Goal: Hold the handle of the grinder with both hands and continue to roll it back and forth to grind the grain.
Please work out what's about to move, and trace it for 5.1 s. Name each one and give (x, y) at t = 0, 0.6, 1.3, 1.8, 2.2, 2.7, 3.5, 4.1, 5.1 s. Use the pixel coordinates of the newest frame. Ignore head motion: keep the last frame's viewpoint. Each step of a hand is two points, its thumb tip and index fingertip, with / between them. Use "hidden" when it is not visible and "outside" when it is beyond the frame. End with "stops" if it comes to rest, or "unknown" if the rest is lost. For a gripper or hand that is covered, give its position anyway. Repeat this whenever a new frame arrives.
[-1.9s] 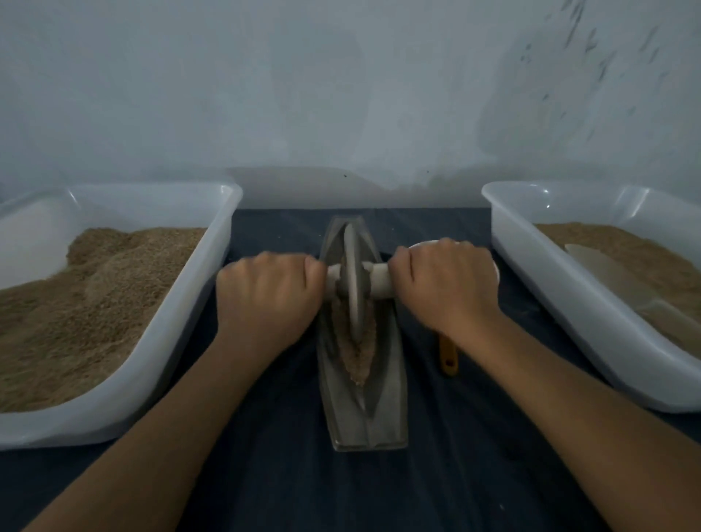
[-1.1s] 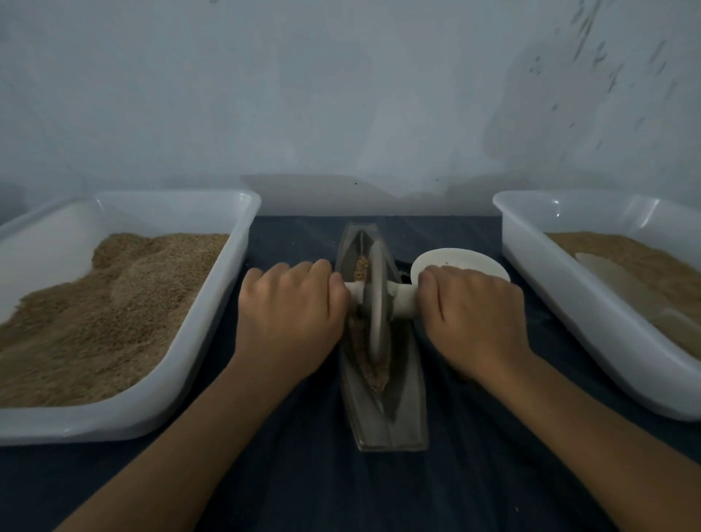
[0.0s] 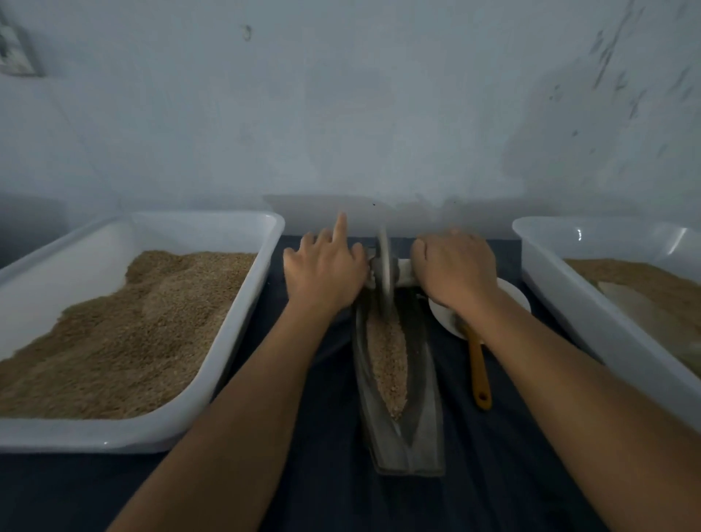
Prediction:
metal grinding wheel with white handles: (386, 273) (383, 284) (388, 289) (401, 338) (384, 271) (391, 300) (394, 282) (404, 323) (383, 269)
left hand: (353, 242)/(337, 212) (353, 258)/(341, 235) (355, 267)/(345, 248) (360, 335)/(340, 282) (357, 242)/(337, 217) (362, 280)/(347, 249) (370, 253)/(352, 221) (372, 303)/(354, 268) (354, 249)/(344, 244)
right hand: (433, 240)/(436, 271) (422, 248)/(421, 244) (419, 256)/(417, 251) (440, 315)/(434, 292) (417, 238)/(419, 253) (418, 271)/(416, 260) (419, 253)/(418, 233) (431, 301)/(418, 269) (395, 235)/(408, 221)

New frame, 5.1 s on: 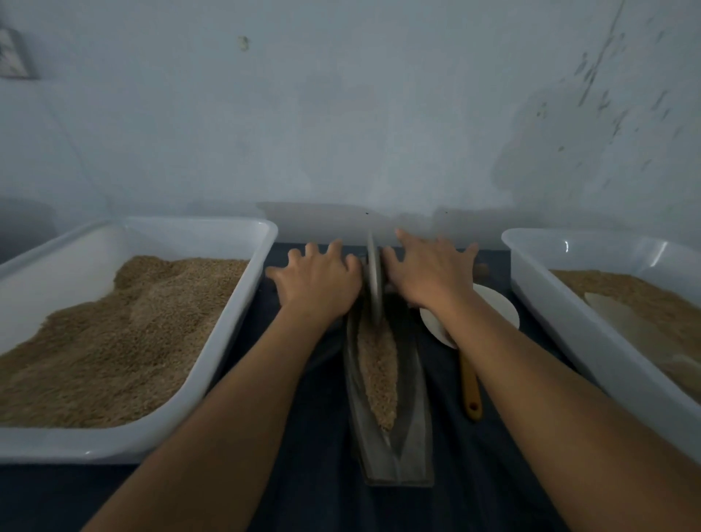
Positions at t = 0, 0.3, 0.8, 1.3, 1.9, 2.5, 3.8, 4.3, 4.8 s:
metal grinding wheel with white handles: (375, 277) (392, 339) (380, 280) (383, 300) (380, 325) (391, 337) (380, 305) (377, 278) (388, 341)
left hand: (347, 258)/(336, 253) (352, 330)/(334, 287) (355, 255)/(340, 241) (364, 280)/(347, 251) (357, 315)/(339, 282) (370, 327)/(342, 287) (362, 281)/(347, 267) (360, 254)/(345, 251) (370, 331)/(365, 301)
right hand: (386, 245)/(400, 231) (411, 318)/(410, 285) (397, 251)/(403, 247) (392, 271)/(399, 256) (391, 308)/(399, 275) (406, 326)/(408, 286) (392, 279)/(397, 264) (384, 247)/(395, 260) (398, 332)/(399, 297)

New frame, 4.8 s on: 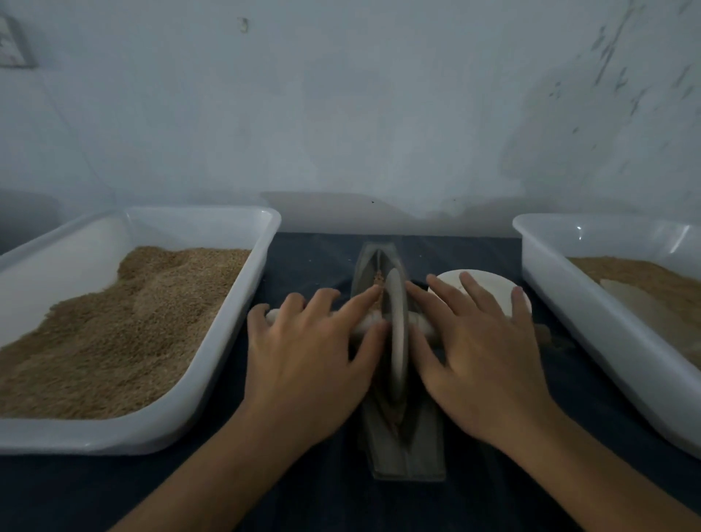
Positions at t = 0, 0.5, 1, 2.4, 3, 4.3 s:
metal grinding wheel with white handles: (396, 329) (391, 293) (388, 268) (387, 282) (395, 317) (387, 327)
left hand: (377, 318)/(371, 288) (374, 265)/(358, 245) (366, 234)/(359, 214) (354, 257)/(347, 264) (358, 306)/(341, 276) (339, 342)/(336, 289)
right hand: (407, 320)/(407, 284) (401, 266)/(407, 247) (404, 235)/(404, 240) (406, 248)/(404, 242) (421, 301)/(416, 281) (419, 328)/(408, 290)

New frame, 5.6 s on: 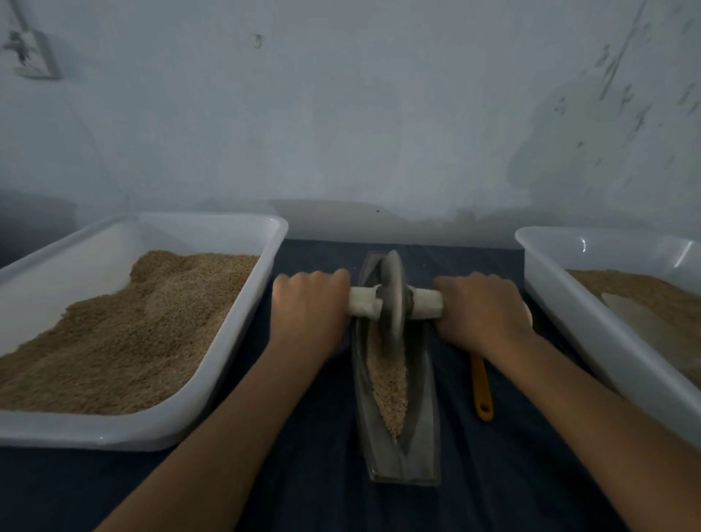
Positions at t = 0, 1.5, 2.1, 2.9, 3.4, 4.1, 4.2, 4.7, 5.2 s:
metal grinding wheel with white handles: (393, 303) (382, 304) (390, 282) (386, 285) (391, 308) (390, 317) (391, 297) (397, 332) (378, 292)
left hand: (339, 303)/(335, 294) (320, 304)/(325, 307) (337, 283)/(337, 281) (337, 278)/(335, 279) (326, 308)/(329, 305) (321, 327)/(324, 316) (336, 297)/(335, 292) (316, 332)/(320, 326) (334, 299)/(330, 296)
right hand: (435, 314)/(441, 303) (437, 319)/(446, 307) (431, 301)/(439, 297) (427, 302)/(437, 293) (440, 327)/(446, 311) (435, 326)/(446, 314) (431, 312)/(443, 304) (448, 342)/(460, 331) (432, 299)/(442, 293)

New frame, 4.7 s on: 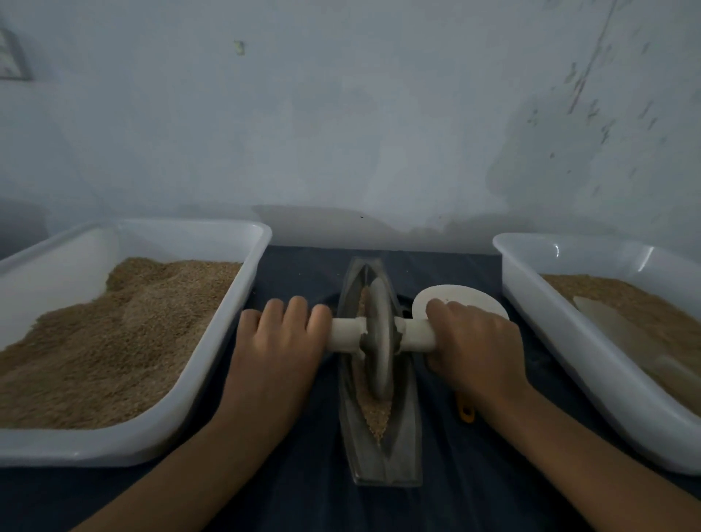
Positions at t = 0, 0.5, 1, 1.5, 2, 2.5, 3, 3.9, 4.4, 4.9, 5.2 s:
metal grinding wheel with white handles: (380, 336) (362, 297) (378, 303) (377, 344) (372, 286) (377, 329) (372, 319) (379, 327) (378, 291) (376, 342) (374, 301)
left hand: (300, 338)/(305, 331) (318, 305)/(314, 301) (320, 304)/(320, 295) (294, 350)/(298, 339) (325, 284)/(324, 280) (300, 332)/(307, 321) (309, 322)/(312, 312) (312, 328)/(314, 321) (329, 282)/(326, 282) (295, 353)/(302, 336) (315, 301)/(316, 292)
right hand: (431, 345)/(441, 334) (414, 303)/(424, 297) (416, 319)/(422, 309) (435, 342)/(444, 338) (413, 308)/(421, 301) (429, 338)/(436, 328) (418, 334)/(427, 321) (423, 342)/(431, 326) (414, 313)/(421, 305) (445, 347)/(446, 339) (415, 311)/(419, 300)

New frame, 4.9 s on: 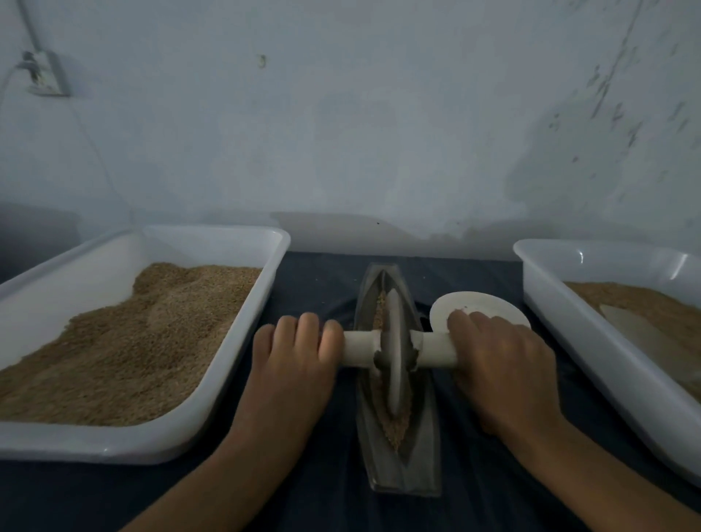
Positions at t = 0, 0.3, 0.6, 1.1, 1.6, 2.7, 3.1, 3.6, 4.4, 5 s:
metal grinding wheel with white handles: (394, 350) (392, 308) (390, 304) (386, 318) (385, 324) (392, 346) (393, 294) (388, 339) (399, 351) (391, 319)
left hand: (313, 359)/(320, 342) (332, 307)/(334, 298) (335, 302)/(337, 291) (332, 334)/(330, 313) (331, 340)/(328, 322) (307, 359)/(318, 336) (338, 287)/(343, 282) (311, 357)/(321, 333) (313, 359)/(319, 336) (331, 324)/(331, 314)
right hand: (464, 356)/(466, 348) (433, 318)/(437, 308) (435, 321)/(437, 309) (437, 330)/(444, 318) (445, 337)/(451, 328) (461, 350)/(468, 346) (431, 321)/(440, 312) (449, 343)/(458, 337) (464, 357)/(473, 355) (437, 333)/(444, 323)

